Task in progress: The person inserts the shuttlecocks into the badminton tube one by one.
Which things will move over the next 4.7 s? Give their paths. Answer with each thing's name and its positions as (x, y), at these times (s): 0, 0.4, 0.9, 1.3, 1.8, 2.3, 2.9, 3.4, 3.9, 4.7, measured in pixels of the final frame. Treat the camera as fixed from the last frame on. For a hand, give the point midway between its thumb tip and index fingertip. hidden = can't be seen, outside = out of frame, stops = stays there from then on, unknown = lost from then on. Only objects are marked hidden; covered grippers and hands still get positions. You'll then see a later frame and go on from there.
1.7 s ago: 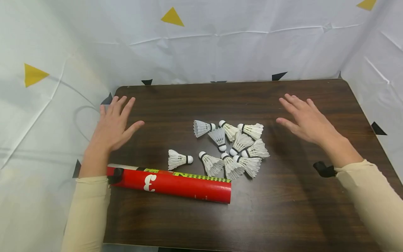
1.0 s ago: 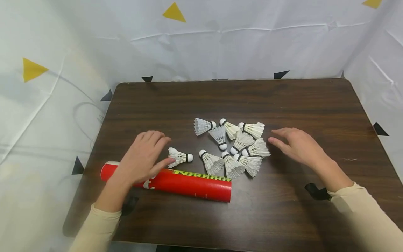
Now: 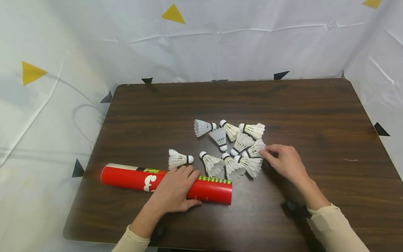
red badminton tube: (167, 184) (164, 178) (162, 170) stops
white feather shuttlecock: (255, 150) (265, 143) (240, 152) (223, 162) hidden hidden hidden hidden hidden hidden
white feather shuttlecock: (241, 143) (241, 143) (241, 143) (241, 143) (241, 143) (241, 143) (241, 143) (241, 143) (239, 144) (254, 141)
left hand: (202, 186) (197, 178) (192, 167) (192, 167) stops
right hand: (260, 149) (270, 145) (250, 156) (224, 172) (224, 175) (222, 170) (251, 135) (248, 139) (248, 142) (263, 142)

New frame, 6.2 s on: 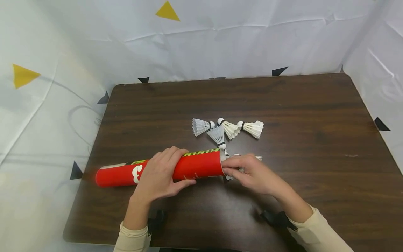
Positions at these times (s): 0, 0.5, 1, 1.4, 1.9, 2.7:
right hand: (222, 169) (218, 169) (213, 167) (214, 168) (221, 165) (221, 131)

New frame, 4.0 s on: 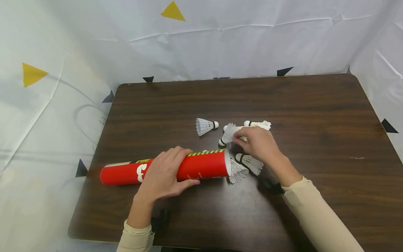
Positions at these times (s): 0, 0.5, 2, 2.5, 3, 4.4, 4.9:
grey-white plastic shuttlecock: (229, 135) (243, 130) hidden hidden hidden hidden hidden
right hand: (234, 138) (252, 134) (222, 166) (217, 166) (217, 166) (257, 162) (257, 160)

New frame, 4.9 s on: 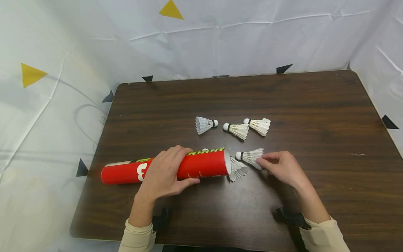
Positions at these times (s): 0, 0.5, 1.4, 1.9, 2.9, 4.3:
white feather shuttlecock: (251, 157) (259, 150) (235, 158) (228, 157) hidden hidden
right hand: (257, 158) (267, 151) (245, 161) (227, 166) (217, 165) (230, 178)

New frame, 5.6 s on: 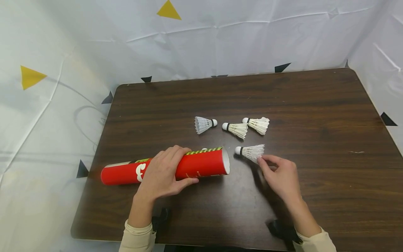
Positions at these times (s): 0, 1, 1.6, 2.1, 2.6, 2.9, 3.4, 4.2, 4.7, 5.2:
white feather shuttlecock: (251, 152) (230, 160) (227, 157) hidden hidden hidden hidden hidden hidden hidden
right hand: (258, 157) (237, 167) (225, 167) (217, 168) (217, 167) (216, 167) (219, 167) (267, 132) (262, 129) (266, 129)

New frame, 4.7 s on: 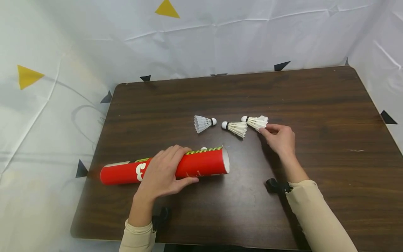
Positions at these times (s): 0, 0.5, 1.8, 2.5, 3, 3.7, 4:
cream feather shuttlecock: (256, 122) (259, 123) (242, 151) hidden hidden hidden hidden
right hand: (262, 128) (265, 128) (251, 156) (225, 165) (226, 165) (224, 163) (230, 145)

